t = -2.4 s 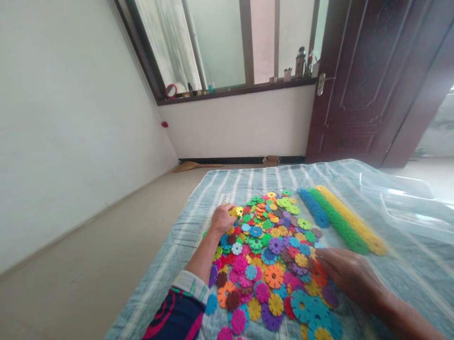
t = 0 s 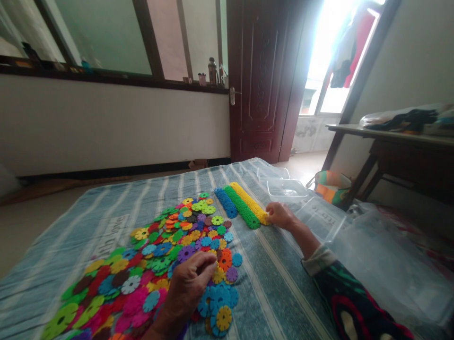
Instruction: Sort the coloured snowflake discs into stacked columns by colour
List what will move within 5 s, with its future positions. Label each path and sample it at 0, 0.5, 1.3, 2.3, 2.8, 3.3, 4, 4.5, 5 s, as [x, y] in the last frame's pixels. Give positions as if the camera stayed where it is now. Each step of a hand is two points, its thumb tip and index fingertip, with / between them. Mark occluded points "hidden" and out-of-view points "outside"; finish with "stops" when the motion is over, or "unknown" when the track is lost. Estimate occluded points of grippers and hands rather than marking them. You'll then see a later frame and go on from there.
yellow snowflake disc: hidden hidden hidden [237, 240] [267, 220] [267, 220] [265, 218] [264, 221] hidden
left hand: [216, 264]/[217, 265] [216, 264]/[218, 265] [215, 264]/[218, 266] [221, 262]/[217, 252] [224, 266]/[227, 265] [225, 268]/[228, 267] [226, 269]/[228, 267] [226, 265]/[228, 263] [243, 233]/[243, 219]
right hand: [269, 219]/[265, 214] [267, 221]/[263, 213] [266, 221]/[262, 211] [244, 240]/[244, 242] [273, 219]/[271, 221] [271, 218]/[268, 218] [266, 224]/[265, 214] [265, 208]/[261, 197] [258, 204]/[254, 197]

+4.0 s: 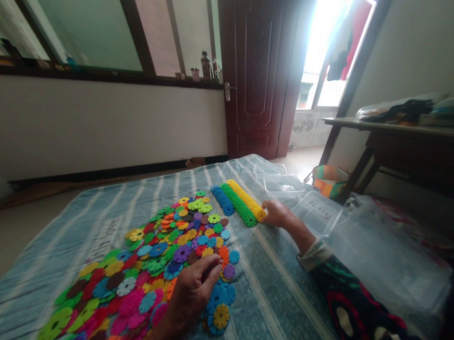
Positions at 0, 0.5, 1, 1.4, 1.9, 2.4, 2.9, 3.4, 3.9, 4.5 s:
left hand: [222, 267]/[224, 266] [222, 264]/[224, 262] [239, 231]/[240, 216] [249, 223]/[243, 205] [253, 219]/[245, 203] [256, 216]/[249, 204] [256, 216]/[250, 205] stops
right hand: [263, 221]/[262, 211] [261, 205]/[257, 194] [255, 201]/[251, 194] [255, 201]/[250, 194] [254, 202]/[250, 194] [253, 203]/[249, 193] [252, 204]/[251, 194] [252, 204]/[249, 194] [252, 204]/[247, 196] [252, 205]/[249, 192]

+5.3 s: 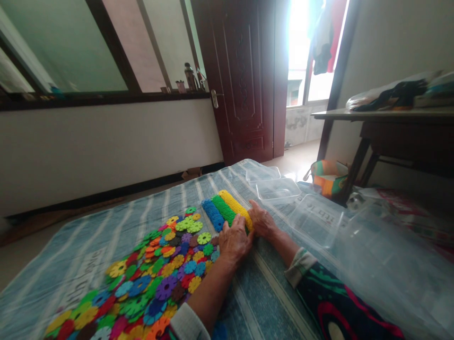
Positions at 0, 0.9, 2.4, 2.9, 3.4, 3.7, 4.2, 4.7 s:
left hand: [253, 231]/[245, 219] [252, 231]/[246, 221] [253, 230]/[245, 221] [250, 232]/[242, 219] [217, 256]/[218, 245] [164, 296]/[168, 282] [85, 330]/[94, 317] outside/[84, 326]

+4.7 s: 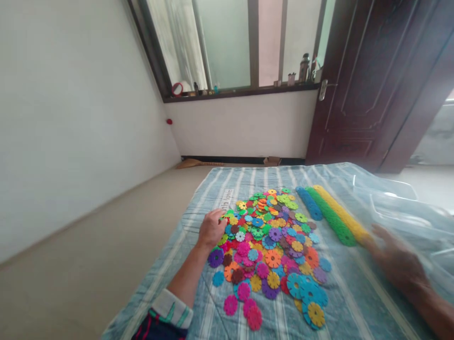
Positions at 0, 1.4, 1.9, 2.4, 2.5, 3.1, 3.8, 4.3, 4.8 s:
yellow snowflake disc: [242, 205] [242, 204] [242, 204] [264, 214] [270, 217] [322, 242] [359, 226] [373, 229] hidden
yellow snowflake disc: hidden hidden hidden hidden hidden hidden hidden [315, 234] [346, 232]
left hand: [224, 220]/[227, 215] [243, 207]/[242, 207] [241, 207]/[241, 204] [238, 207]/[239, 205] [239, 204]/[240, 205] [314, 241]/[315, 249] [323, 245]/[322, 247] [320, 239]/[312, 239] [326, 246]/[321, 247]
right hand: [365, 238]/[368, 227] [312, 267]/[301, 256] [312, 264]/[299, 259] [311, 262]/[302, 262] [312, 260]/[303, 261] [322, 243]/[318, 247] [362, 229]/[360, 233] [324, 243]/[322, 238] [355, 234]/[349, 238]

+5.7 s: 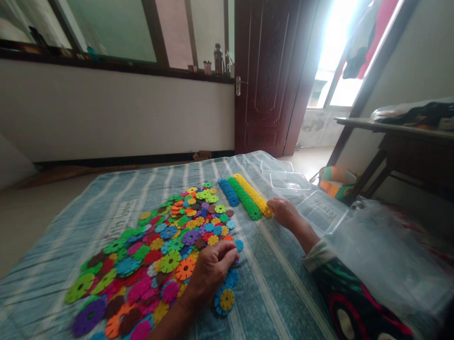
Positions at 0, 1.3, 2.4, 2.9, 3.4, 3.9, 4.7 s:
left hand: [239, 250]/[240, 259] [241, 255]/[242, 259] [239, 255]/[240, 257] [239, 256]/[240, 259] [232, 251]/[235, 259] [203, 212]/[200, 205] [171, 211]/[170, 218]
right hand: [271, 207]/[268, 212] [266, 217]/[264, 207] [267, 216]/[265, 209] [266, 217]/[264, 209] [265, 213]/[265, 210] [237, 238]/[238, 244] [237, 239]/[239, 248]

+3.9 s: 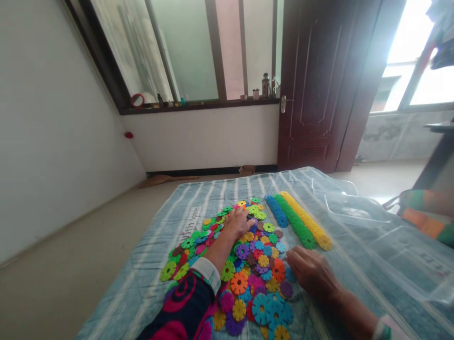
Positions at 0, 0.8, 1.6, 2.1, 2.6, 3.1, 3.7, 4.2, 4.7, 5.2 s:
yellow snowflake disc: [242, 204] [242, 204] hidden hidden [240, 246] [270, 274] [329, 239] [328, 239] [329, 246] [329, 246]
left hand: [254, 222]/[251, 215] [228, 217]/[227, 223] [243, 213]/[246, 214] [232, 235]/[237, 235] [245, 235]/[245, 230] [276, 254]/[269, 242] [282, 271]/[282, 266] [284, 279]/[288, 277] [284, 281]/[287, 292] [264, 269]/[256, 257]
right hand: [289, 258]/[290, 265] [289, 259]/[291, 270] [289, 256]/[290, 267] [291, 256]/[293, 268] [288, 259]/[288, 266] [274, 268]/[272, 268] [336, 237]/[329, 239] [334, 236]/[327, 237] [329, 236]/[325, 232] [298, 259]/[297, 261]

